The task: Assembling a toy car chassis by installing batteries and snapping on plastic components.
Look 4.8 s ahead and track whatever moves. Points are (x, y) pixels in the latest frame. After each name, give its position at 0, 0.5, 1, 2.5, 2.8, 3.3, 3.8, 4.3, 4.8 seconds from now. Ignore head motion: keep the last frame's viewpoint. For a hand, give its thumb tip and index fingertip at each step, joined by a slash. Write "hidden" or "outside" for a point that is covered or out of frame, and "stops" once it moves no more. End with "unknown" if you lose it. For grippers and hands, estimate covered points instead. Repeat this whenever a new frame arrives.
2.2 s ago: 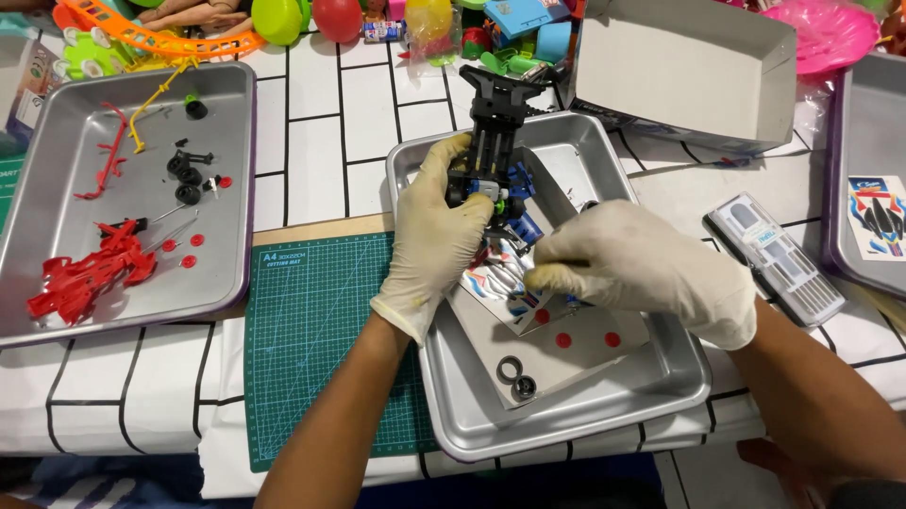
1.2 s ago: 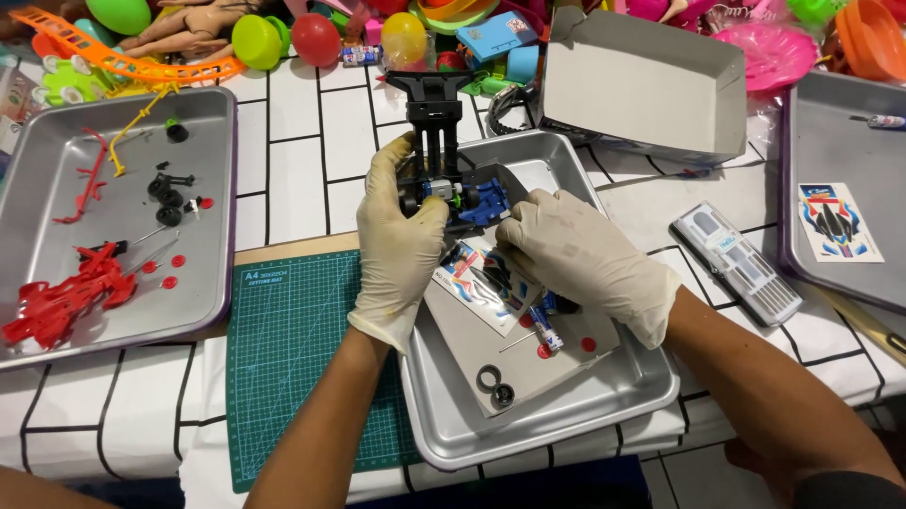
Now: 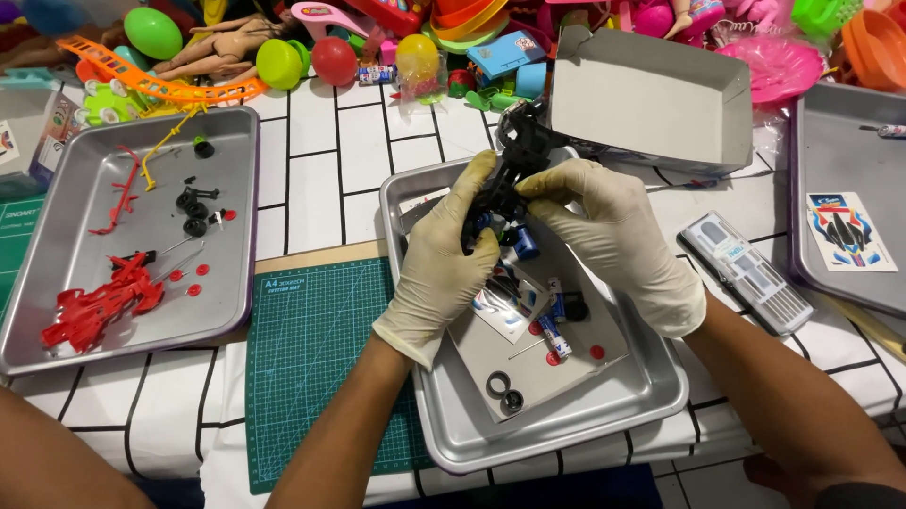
black toy car chassis: (504, 181) (510, 179) (511, 174) (439, 166) (445, 169) (448, 174) (448, 175) (487, 200) (493, 205)
thin metal axle: (525, 349) (525, 349) (525, 349) hidden hidden hidden (494, 290) (549, 168) (550, 167)
left hand: (485, 235)/(494, 155) (491, 233)/(507, 162) (486, 223)/(492, 153) (436, 165)/(434, 151) (441, 174)/(435, 159) (439, 177)/(435, 159) (438, 177)/(439, 160) (473, 198)/(480, 182) (481, 205)/(484, 202)
right hand: (525, 203)/(520, 187) (536, 194)/(529, 182) (527, 197)/(555, 185) (527, 358)/(529, 345) (522, 348)/(529, 334) (518, 348)/(523, 330) (509, 298)/(497, 289) (577, 161)/(586, 152) (582, 159)/(592, 154)

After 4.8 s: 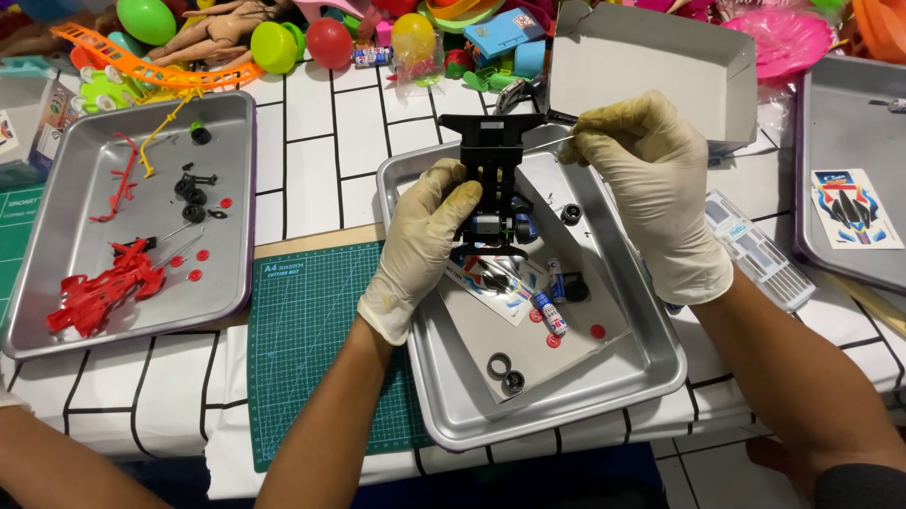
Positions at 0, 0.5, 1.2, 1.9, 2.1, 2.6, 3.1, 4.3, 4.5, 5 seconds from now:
black toy car chassis: (490, 185) (488, 183) (481, 190) (492, 198) (502, 201) (498, 192) (509, 193) stops
thin metal axle: (546, 144) (543, 143) (531, 157) (529, 161) (520, 162) (511, 152) (520, 156) stops
left hand: (478, 185)/(481, 182) (474, 183)/(488, 172) (462, 185)/(489, 158) (480, 187)/(493, 155) (488, 195)/(475, 147) (488, 192)/(474, 147) (495, 199)/(480, 146) stops
right hand: (579, 135)/(590, 130) (574, 141)/(580, 136) (561, 152)/(564, 148) (549, 164)/(560, 153) (541, 168)/(551, 147) (544, 164)/(552, 138) (552, 159)/(550, 148) (545, 164)/(548, 159) stops

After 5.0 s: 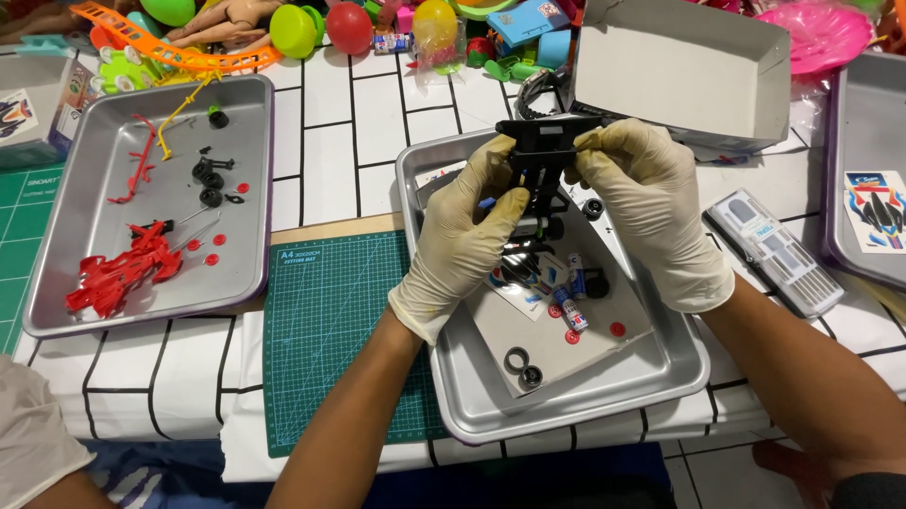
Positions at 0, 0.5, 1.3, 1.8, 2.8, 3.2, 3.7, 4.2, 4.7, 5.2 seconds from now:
black toy car chassis: (539, 184) (533, 186) (532, 190) (513, 189) stops
thin metal axle: (546, 153) (541, 149) (534, 152) (512, 147) (508, 142) (517, 146) stops
small black wheel: (592, 209) (592, 209) (592, 209) (592, 209) (576, 150) (568, 149) stops
left hand: (518, 192)/(509, 138) (514, 187)/(501, 134) (518, 187)/(505, 132) (499, 169)/(490, 132) (484, 166)/(473, 129) (495, 165)/(484, 126) stops
right hand: (573, 155)/(573, 150) (569, 153)/(575, 139) (572, 157)/(574, 147) (579, 146)/(574, 134) (578, 163)/(578, 143) (566, 163)/(573, 122) (558, 169)/(560, 128) (560, 167)/(563, 133) (555, 165)/(557, 139) (553, 164)/(555, 141)

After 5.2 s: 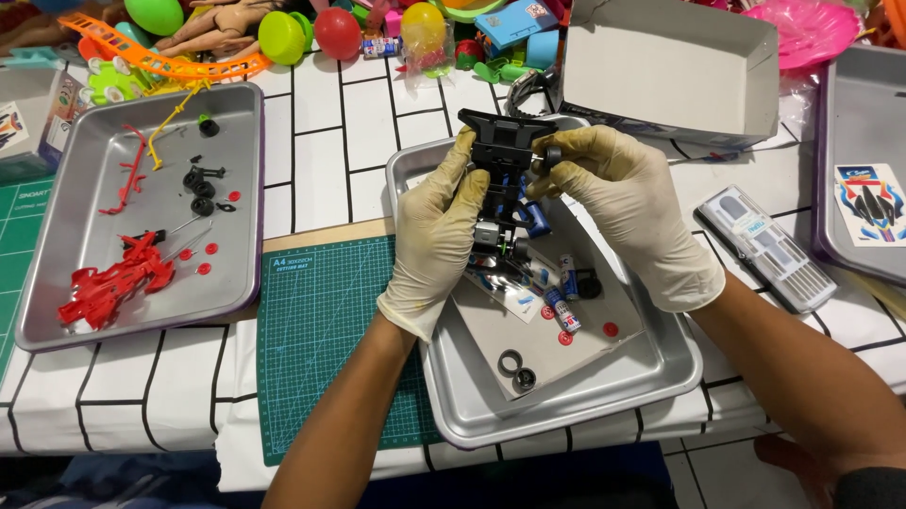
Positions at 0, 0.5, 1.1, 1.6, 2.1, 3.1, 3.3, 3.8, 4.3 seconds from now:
black toy car chassis: (501, 189) (502, 190) (503, 188) (505, 192) (505, 194) (514, 188) (517, 186) (519, 193) (526, 197)
small black wheel: (552, 157) (554, 155) (557, 151) (557, 157) (555, 157) (565, 143) (564, 139) (563, 147) (568, 147)
left hand: (483, 172)/(469, 129) (485, 172)/(474, 130) (486, 171)/(469, 127) (487, 178)/(474, 137) (485, 178)/(476, 139) (494, 172)/(487, 142) (466, 164)/(482, 135) (468, 168)/(492, 167) (465, 181)/(489, 170)
right hand: (540, 167)/(541, 144) (542, 167)/(542, 145) (546, 156)/(540, 150) (546, 157)/(541, 167) (543, 156)/(537, 162) (552, 159)/(547, 145) (556, 153)/(547, 146) (543, 168)/(549, 137) (551, 163)/(557, 136)

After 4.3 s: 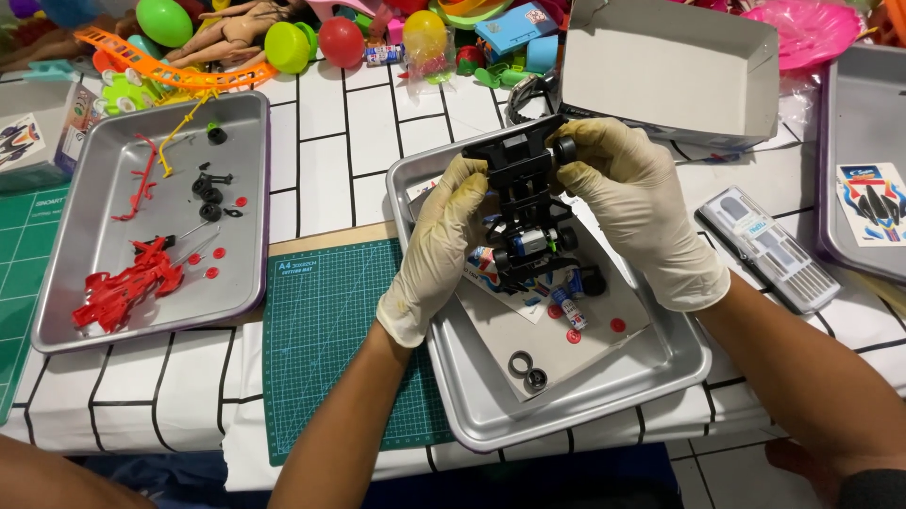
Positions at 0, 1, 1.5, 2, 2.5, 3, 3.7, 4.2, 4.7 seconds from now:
black toy car chassis: (525, 199) (528, 183) (472, 161) (454, 162) (448, 166) (451, 158) stops
thin metal axle: (520, 160) (521, 143) (450, 126) (428, 124) (420, 128) (424, 120) stops
small black wheel: (565, 150) (560, 132) (486, 109) (460, 104) (452, 108) (456, 99) (460, 101) (461, 101) (455, 95)
small black wheel: (595, 283) (595, 283) (595, 283) (590, 279) (586, 276) (582, 274) (564, 243) (559, 240) (556, 202)
left hand: (466, 185)/(489, 174) (513, 193)/(506, 159) (466, 171)/(448, 124) (448, 166)/(427, 125) (441, 164)/(429, 123) (419, 156)/(430, 116) (427, 160)/(431, 116) (417, 158)/(427, 117) (425, 156)/(436, 121)
right hand: (549, 166)/(555, 139) (541, 160)/(549, 119) (589, 219)/(579, 201) (608, 283)/(598, 278) (579, 295)/(586, 278) (583, 287)/(603, 275) (565, 256)/(559, 253) (556, 248)/(556, 243) (555, 216)/(541, 188)

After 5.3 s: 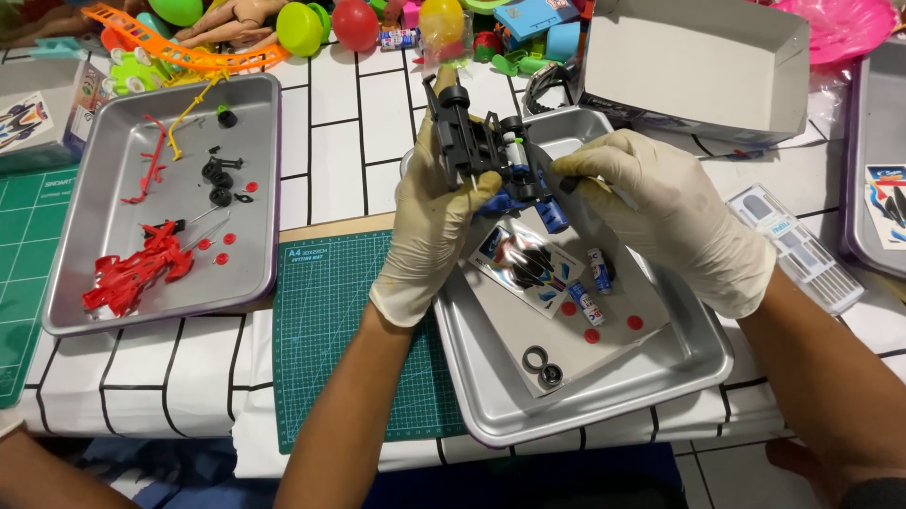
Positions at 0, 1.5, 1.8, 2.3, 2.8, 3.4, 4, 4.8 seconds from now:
black toy car chassis: (478, 144) (469, 141) (462, 141) (466, 142) (475, 139) (458, 128) stops
thin metal axle: (463, 150) (460, 141) (455, 140) (459, 139) (469, 139) (480, 138) (474, 130) (476, 130)
small black wheel: (453, 99) (443, 101) (439, 102) (439, 104) (449, 107) (424, 107) stops
small black wheel: (569, 182) (604, 201) (604, 201) (604, 201) hidden hidden hidden hidden
small black wheel: (551, 375) (551, 375) (555, 335) (563, 264) (572, 186) (521, 141) (525, 142) (531, 139)
left hand: (487, 182)/(444, 104) (499, 174)/(438, 99) (498, 171)/(433, 96) (505, 163)/(435, 93) (507, 166)/(448, 96) (494, 153)/(427, 94) (491, 153)/(405, 95) (497, 152)/(412, 98)
right hand: (585, 179)/(563, 164) (553, 292)/(526, 292) (535, 381)/(535, 370) (548, 350)/(519, 334) (586, 211)/(586, 202) (515, 157)/(508, 116) (519, 165)/(525, 119) (520, 157)/(529, 120)

